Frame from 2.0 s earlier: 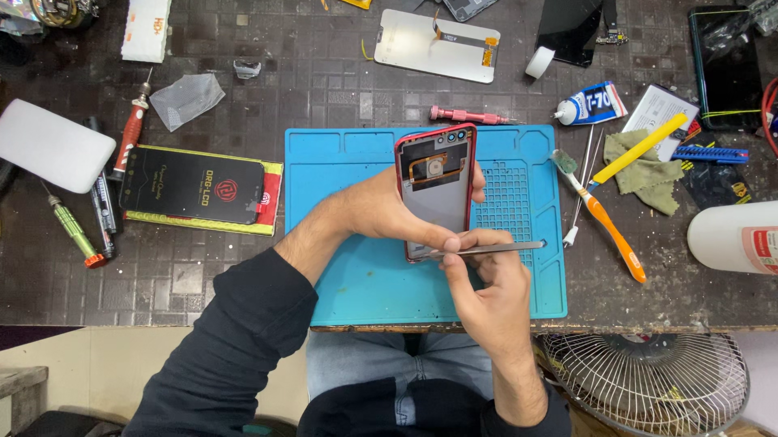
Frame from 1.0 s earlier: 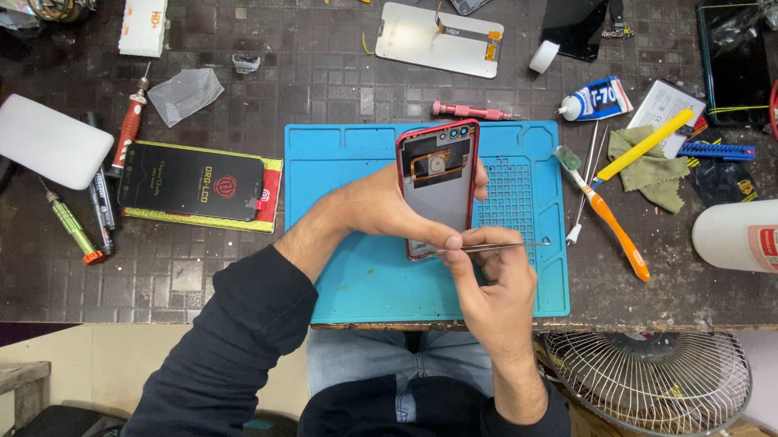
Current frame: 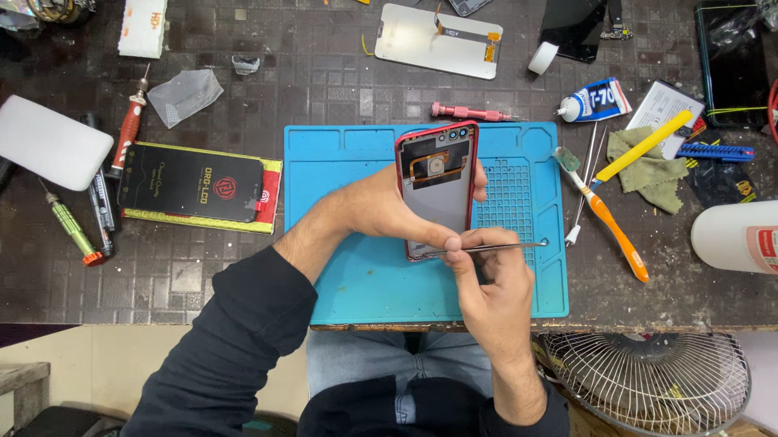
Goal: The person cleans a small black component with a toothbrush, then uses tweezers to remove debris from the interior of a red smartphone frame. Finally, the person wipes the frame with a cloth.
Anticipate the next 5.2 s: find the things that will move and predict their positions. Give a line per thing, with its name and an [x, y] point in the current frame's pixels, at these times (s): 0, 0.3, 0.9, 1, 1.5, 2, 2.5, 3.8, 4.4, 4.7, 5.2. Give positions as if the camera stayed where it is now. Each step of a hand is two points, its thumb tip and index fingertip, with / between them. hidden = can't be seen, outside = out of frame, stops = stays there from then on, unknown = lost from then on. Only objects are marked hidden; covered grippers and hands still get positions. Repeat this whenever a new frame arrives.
metal tweezers: [484, 248] [485, 250] [483, 251] [481, 251] [483, 251] [483, 250] [485, 251] [495, 243] [499, 243] [500, 245] [499, 249]
right hand: [452, 248]/[469, 240] [452, 249]/[469, 241] [451, 253]/[468, 243] [448, 253]/[465, 244] [450, 252]/[467, 243] [450, 250]/[466, 243] [451, 248]/[467, 243] [462, 240]/[478, 236] [462, 241]/[478, 237] [469, 246]/[482, 239] [466, 250]/[478, 243]

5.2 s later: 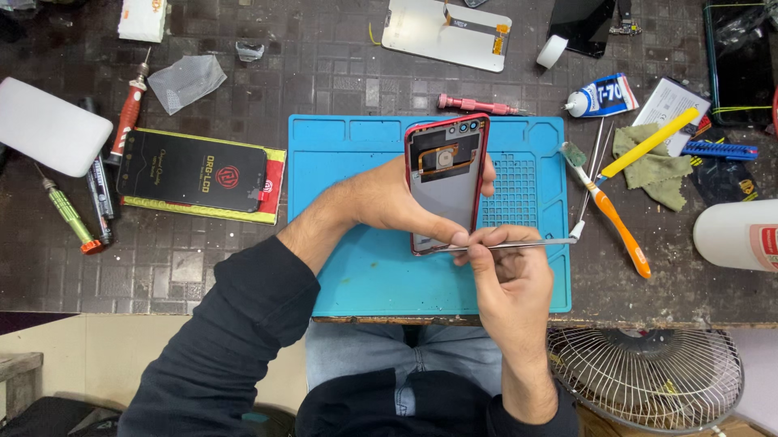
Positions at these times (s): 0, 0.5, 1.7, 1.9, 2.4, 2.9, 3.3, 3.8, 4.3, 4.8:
metal tweezers: [506, 245] [505, 244] [496, 247] [498, 246] [494, 235] [484, 237] [491, 244] [498, 249] [496, 251] [501, 256]
right hand: [473, 245]/[485, 239] [472, 243]/[487, 235] [462, 248]/[478, 239] [464, 247]/[479, 238] [457, 241]/[468, 234] [451, 239]/[461, 232] [456, 243]/[468, 238] [461, 246]/[472, 239] [460, 250]/[470, 243] [463, 251]/[477, 247]

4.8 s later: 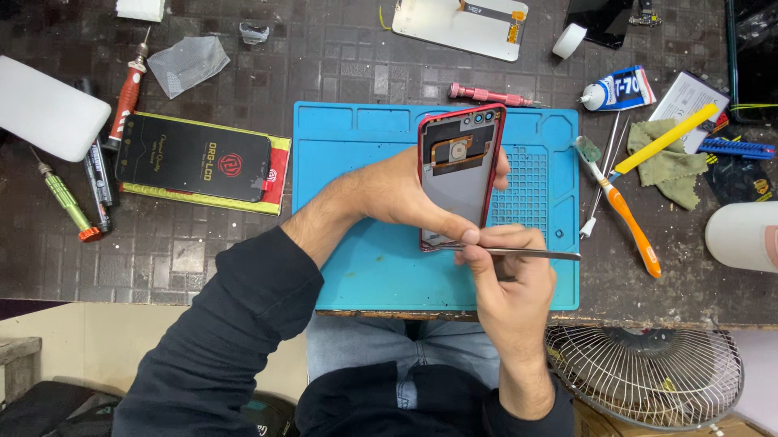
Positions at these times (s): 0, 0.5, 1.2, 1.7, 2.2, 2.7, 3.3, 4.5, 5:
metal tweezers: [511, 251] [536, 302] [520, 316] [552, 260] [552, 263] [525, 307] [510, 310] [571, 253] [557, 235]
left hand: [468, 243]/[505, 168] [457, 235]/[482, 165] [463, 248]/[490, 165] stops
right hand: [471, 245]/[486, 242] [503, 281]/[527, 286] [484, 281]/[512, 290] [519, 250]/[537, 243] [521, 253]/[539, 250] [490, 278]/[518, 286] [477, 280]/[501, 288] [529, 252]/[540, 241] [517, 249]/[521, 234]

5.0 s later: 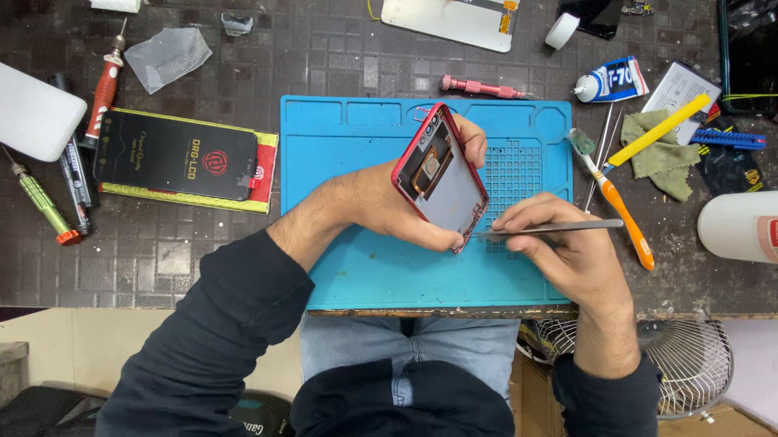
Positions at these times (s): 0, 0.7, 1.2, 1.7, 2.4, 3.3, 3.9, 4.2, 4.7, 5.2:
metal tweezers: [550, 228] [548, 226] [553, 226] [543, 245] [542, 244] [515, 250] [506, 243] [503, 243] [507, 252] [496, 248]
left hand: [453, 244]/[479, 156] [455, 245]/[479, 156] [448, 239]/[479, 158] [442, 228]/[500, 173] [439, 223]/[518, 161] [432, 213]/[496, 170] [427, 213]/[492, 172] stops
right hand: [510, 243]/[513, 228] [510, 239]/[516, 229] [525, 232]/[533, 223] [501, 245]/[510, 238] [504, 242]/[513, 238] [479, 238]/[488, 233] [471, 230]/[478, 225] [467, 232]/[476, 226] [469, 241]/[487, 234] [457, 237]/[472, 232]

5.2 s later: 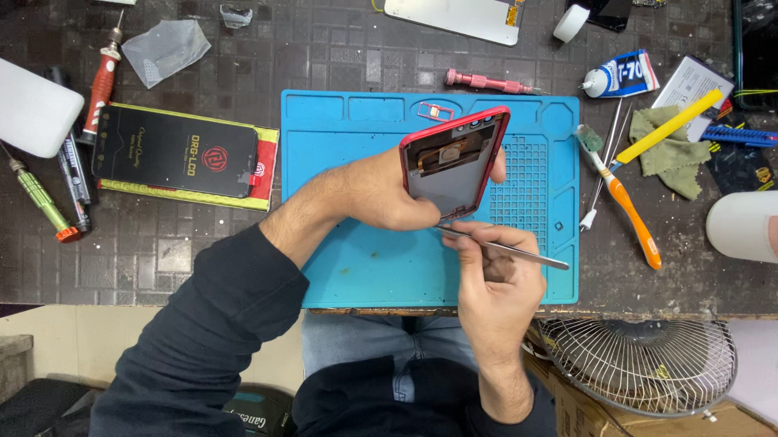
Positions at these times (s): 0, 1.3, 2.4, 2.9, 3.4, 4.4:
red smartphone back frame: [451, 169] [451, 169] [436, 160] [442, 165] [487, 197] [476, 207]
metal tweezers: [502, 248] [501, 249] [477, 302] [450, 288] [472, 303] [464, 290]
left hand: [429, 210]/[500, 171] [434, 209]/[501, 170] [412, 199]/[485, 148] [424, 200]/[493, 151] [456, 142]/[444, 66] [428, 281]/[441, 251]
right hand: [463, 236]/[478, 231] [460, 240]/[477, 233] [435, 259]/[446, 245] [442, 260]/[444, 250] [461, 269]/[471, 263] [453, 271]/[456, 266]

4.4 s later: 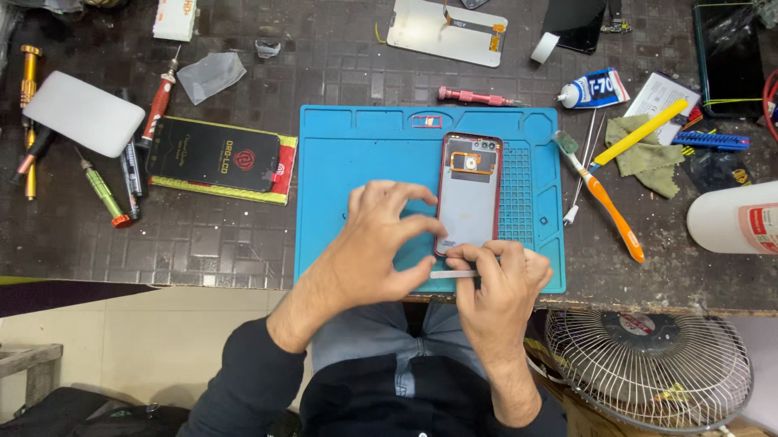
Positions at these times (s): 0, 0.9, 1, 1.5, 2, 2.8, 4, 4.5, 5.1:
red smartphone back frame: [469, 197] [456, 192] [455, 193] [463, 197] [460, 192] [454, 193] [496, 202] [497, 209] [507, 239]
metal tweezers: [463, 274] [464, 284] [465, 283] [459, 276] [435, 265] [466, 281] [523, 305] [548, 298] [542, 307]
left hand: [427, 261]/[438, 233] [432, 259]/[428, 254] [431, 256]/[429, 251] [429, 255]/[433, 246] [411, 263]/[432, 251] [420, 243]/[422, 243] [424, 269]/[433, 255] [421, 267]/[430, 250] [426, 252]/[417, 247]
right hand: [453, 258]/[455, 252] [449, 262]/[449, 251] [450, 261]/[452, 250] [447, 261]/[452, 252] [449, 269]/[442, 244] [444, 260]/[458, 245] [472, 278]/[501, 253] [483, 251]/[496, 238] [480, 253]/[496, 236]

